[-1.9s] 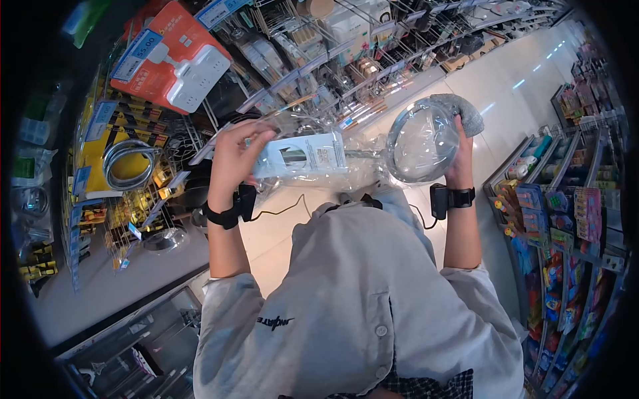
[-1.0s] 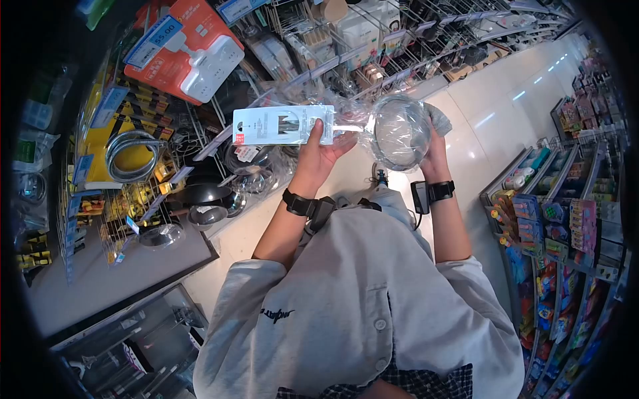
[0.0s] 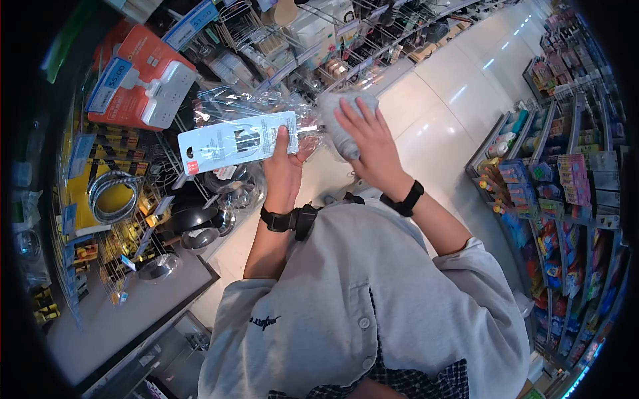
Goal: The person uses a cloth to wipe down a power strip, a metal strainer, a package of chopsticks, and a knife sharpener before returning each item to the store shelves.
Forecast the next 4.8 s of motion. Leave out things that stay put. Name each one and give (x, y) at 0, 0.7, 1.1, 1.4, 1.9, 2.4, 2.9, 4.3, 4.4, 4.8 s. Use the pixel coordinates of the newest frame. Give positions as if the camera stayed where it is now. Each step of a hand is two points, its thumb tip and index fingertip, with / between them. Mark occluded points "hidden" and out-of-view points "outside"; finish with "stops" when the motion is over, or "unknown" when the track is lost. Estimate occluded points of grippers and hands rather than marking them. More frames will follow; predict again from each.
metal strainer in plastic wrap: (285, 133) (296, 134) (305, 148) (309, 174) (316, 149) (311, 150) (290, 152) (305, 181) (265, 204) hidden
gray cleaning cloth: (344, 120) (361, 126) (387, 139) (395, 134) (417, 125) (405, 126) (329, 150) (419, 128) (451, 107) hidden
left hand: (282, 127)/(287, 117) (279, 131)/(286, 119) (294, 149)/(303, 134) (304, 183)/(321, 169) (297, 148)/(305, 127) (305, 159)/(306, 139) (289, 147)/(287, 142) (266, 182)/(283, 160) (236, 209)/(243, 189) (74, 70)/(88, 18)
right hand: (349, 146)/(341, 108) (360, 165)/(358, 122) (412, 130)/(387, 133) (417, 132)/(397, 134) (417, 146)/(407, 121) (403, 148)/(399, 123) (351, 168)/(332, 139) (435, 135)/(420, 125) (465, 114)/(450, 105) unknown

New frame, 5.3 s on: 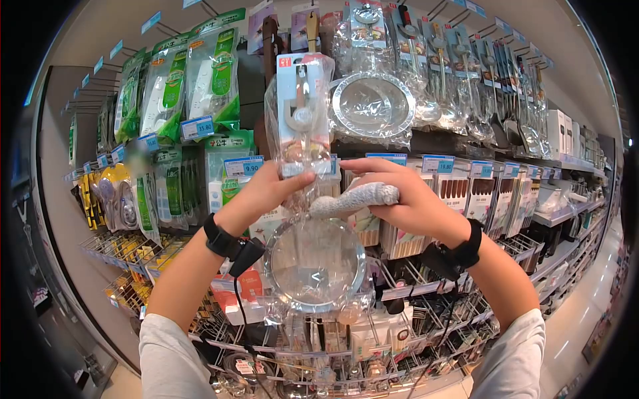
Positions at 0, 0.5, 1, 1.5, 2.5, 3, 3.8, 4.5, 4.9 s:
metal strainer in plastic wrap: (310, 190) (309, 124) (386, 79) (382, 51) (361, 98) hidden hidden hidden hidden
gray cleaning cloth: (357, 199) (367, 169) (447, 122) (439, 72) (440, 98) (280, 255) (172, 353) (239, 369) (406, 388)
left hand: (316, 172)/(316, 157) (313, 104)/(313, 110) (389, 53)/(382, 61) (384, 29)/(373, 38) (361, 32)/(369, 33) unknown
right hand: (373, 205)/(354, 189) (371, 187)/(358, 161) (431, 140)/(429, 122) (430, 95)/(426, 78) (436, 99)/(435, 94) unknown

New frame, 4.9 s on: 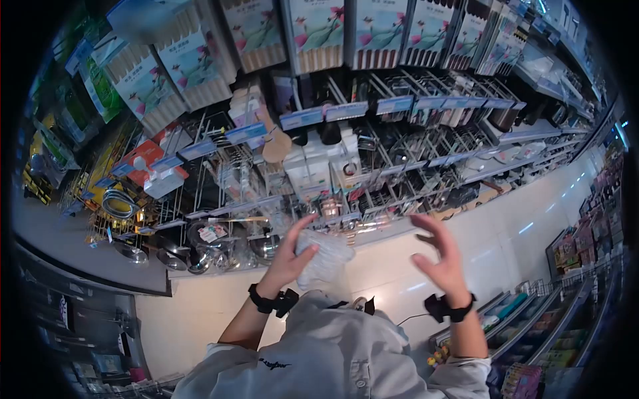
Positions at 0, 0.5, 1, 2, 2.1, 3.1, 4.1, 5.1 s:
gray cleaning cloth: (323, 258) (429, 217) (493, 102) (448, 77) (454, 90) (511, 174) (500, 187) (501, 178)
pack of pale green-tipped chopsticks: (318, 25) (318, 25) (318, 25) (328, 23) (335, 25) (467, 199) (460, 194) (459, 217)
left hand: (312, 244)/(308, 214) (372, 184)/(372, 160) (278, 20)/(266, 14) (335, 17)/(321, 13) (343, 16)/(330, 13) (477, 220)/(474, 203) (473, 215)/(463, 204) (460, 235)/(455, 217)
right hand: (416, 258)/(423, 221) (434, 221)/(432, 209) (498, 109)/(502, 93) (456, 55)/(440, 52) (463, 69)/(448, 67) (508, 193)/(512, 171) (496, 197)/(499, 181) (500, 191)/(501, 179)

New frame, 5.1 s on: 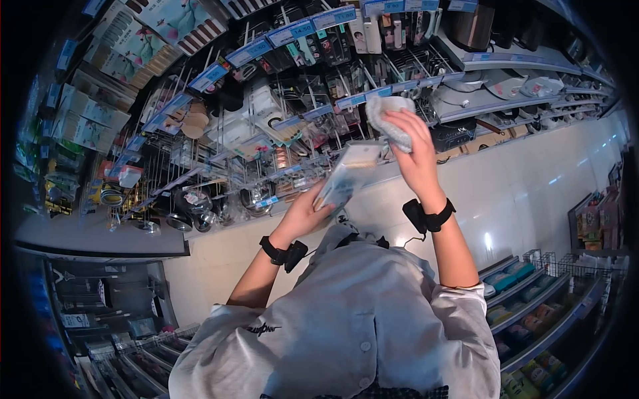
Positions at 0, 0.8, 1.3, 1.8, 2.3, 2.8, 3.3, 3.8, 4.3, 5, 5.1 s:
gray cleaning cloth: (389, 120) (382, 146) (300, 173) (263, 196) (168, 246) (161, 247) (170, 262) (202, 267) (203, 253) (179, 255) (180, 256)
pack of pale green-tipped chopsticks: (349, 177) (297, 168) (254, 210) (240, 216) (197, 250) (177, 250) (191, 263) (201, 271) (184, 258) (202, 254) (197, 253)
left hand: (332, 204)/(329, 179) (269, 219)/(277, 186) (273, 216)/(266, 200) (259, 230)/(252, 213) (201, 264)/(201, 260) (182, 270)/(180, 257) (194, 275)/(195, 267) (196, 274)/(196, 267) (185, 266)/(186, 253) (207, 267)/(206, 256) (204, 267)/(204, 257)
right hand: (393, 141)/(389, 122) (375, 145)/(368, 136) (304, 181)/(304, 167) (261, 206)/(260, 194) (177, 258)/(167, 251) (164, 249)/(159, 245) (177, 267)/(168, 264) (204, 273)/(199, 261) (203, 264)/(205, 256) (179, 260)/(177, 250) (180, 261)/(177, 251)

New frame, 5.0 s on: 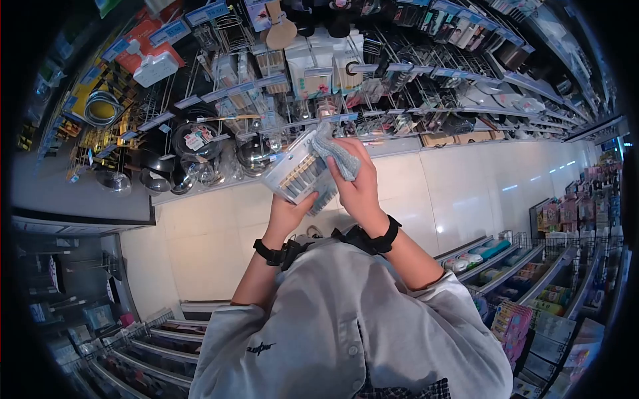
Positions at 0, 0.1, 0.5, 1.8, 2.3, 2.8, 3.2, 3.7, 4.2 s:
gray cleaning cloth: (335, 152) (336, 155) (347, 160) (367, 132) (358, 149) (369, 164) (384, 170) (359, 172) (370, 168)
pack of pale green-tipped chopsticks: (305, 175) (299, 173) (324, 157) (323, 173) (355, 140) (337, 141) (362, 135) (337, 118) (339, 118)
left hand: (314, 193)/(309, 179) (314, 193)/(309, 180) (336, 181)/(333, 168) (326, 187)/(317, 165) (336, 171)/(328, 145) (330, 167)/(328, 142) (335, 158)/(320, 128) (340, 159)/(309, 120) (327, 142)/(320, 119)
right hand: (329, 162)/(331, 144) (328, 164)/(331, 147) (340, 175)/(347, 150) (346, 171)/(352, 132) (350, 186)/(345, 159) (357, 197)/(356, 166) (361, 186)/(370, 156) (343, 192)/(338, 170) (352, 182)/(344, 166)

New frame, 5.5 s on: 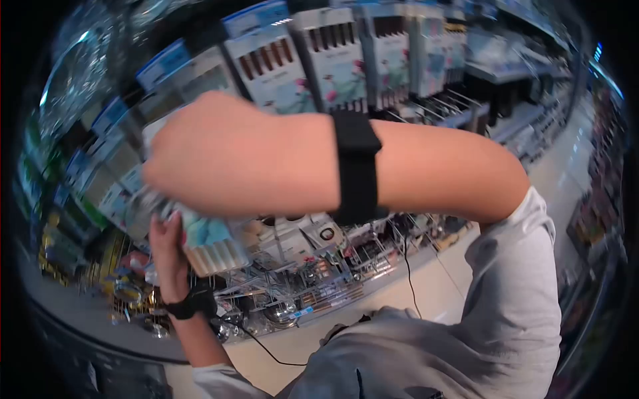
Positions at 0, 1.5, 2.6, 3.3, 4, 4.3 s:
gray cleaning cloth: (150, 198) (263, 125) (306, 100) (312, 70) (347, 256) (320, 306)
pack of pale green-tipped chopsticks: (200, 214) (198, 131) (210, 115) (210, 115) hidden hidden
pack of reddish-brown chopsticks: (275, 75) (275, 75) (286, 96) (298, 105) (338, 284) (324, 323)
left hand: (173, 219)/(172, 208) (194, 153)/(184, 148) (275, 98)/(276, 95) (294, 127)/(289, 110) (337, 304)/(334, 288) (326, 335)/(322, 318)
right hand: (201, 190)/(194, 176) (271, 113)/(251, 101) (316, 95)/(303, 77) (320, 55)/(300, 35) (353, 276)/(341, 258) (332, 316)/(320, 301)

